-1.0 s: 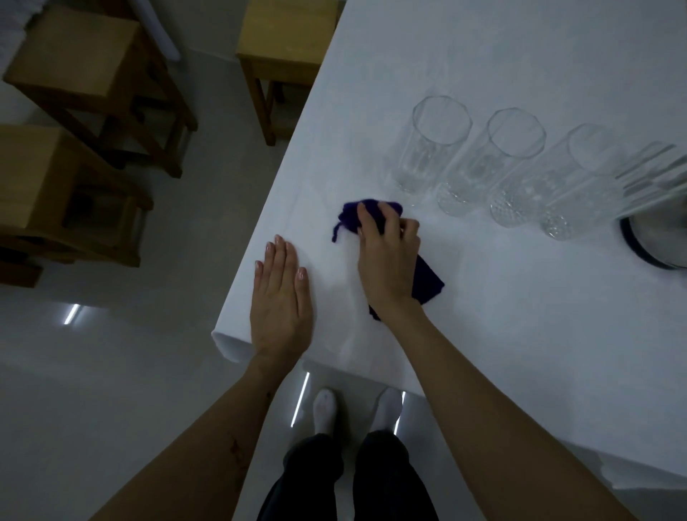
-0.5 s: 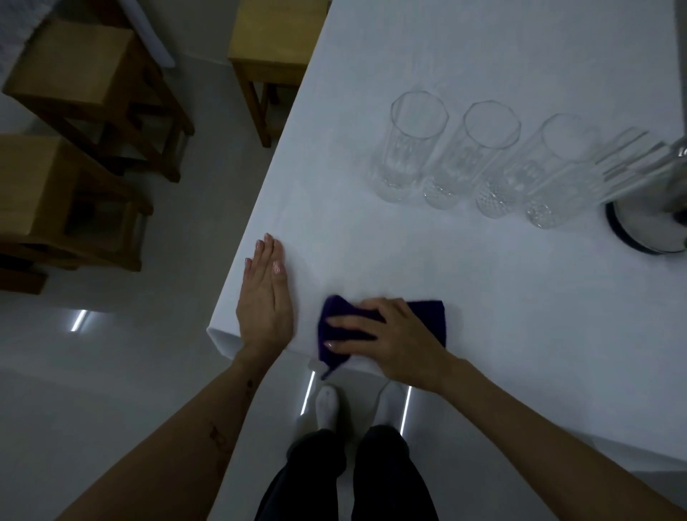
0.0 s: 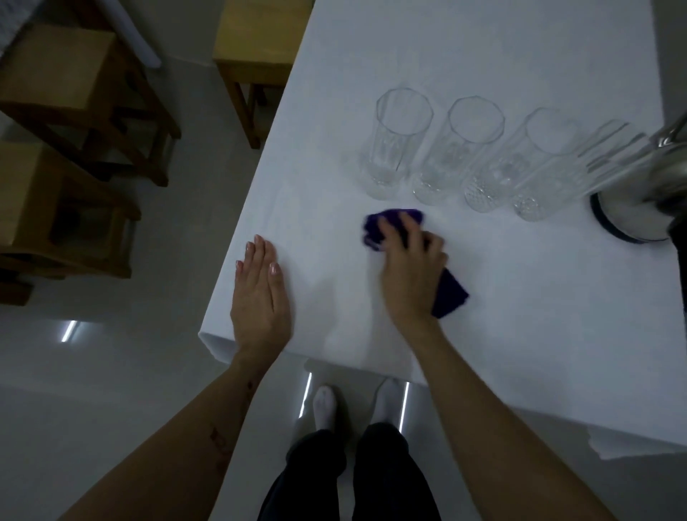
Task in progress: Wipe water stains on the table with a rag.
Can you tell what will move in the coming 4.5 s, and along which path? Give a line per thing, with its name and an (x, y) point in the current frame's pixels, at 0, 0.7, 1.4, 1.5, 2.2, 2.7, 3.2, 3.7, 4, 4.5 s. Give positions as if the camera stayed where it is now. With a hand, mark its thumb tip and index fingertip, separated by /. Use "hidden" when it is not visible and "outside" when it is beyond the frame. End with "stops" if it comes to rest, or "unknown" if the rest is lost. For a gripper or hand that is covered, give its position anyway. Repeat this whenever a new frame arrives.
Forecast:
dark purple rag: (414, 263) (600, 354) (570, 344) (592, 336) (461, 350) (418, 325) (615, 357) (623, 336) (619, 327) (614, 326)
left hand: (270, 266)/(260, 240) (294, 270)/(272, 242) (305, 271)/(285, 243) (304, 271)/(285, 243) (295, 270)/(284, 242) (300, 271)/(283, 244) (461, 283)/(448, 248) (635, 285)/(615, 262) (615, 267)/(623, 262) (611, 323)/(590, 293)
right hand: (396, 254)/(384, 228) (616, 329)/(636, 321) (554, 333)/(543, 300) (588, 312)/(600, 294) (457, 364)/(416, 341) (402, 339)/(378, 306) (604, 332)/(618, 306) (656, 325)/(668, 312) (645, 325)/(649, 312) (625, 344)/(631, 316)

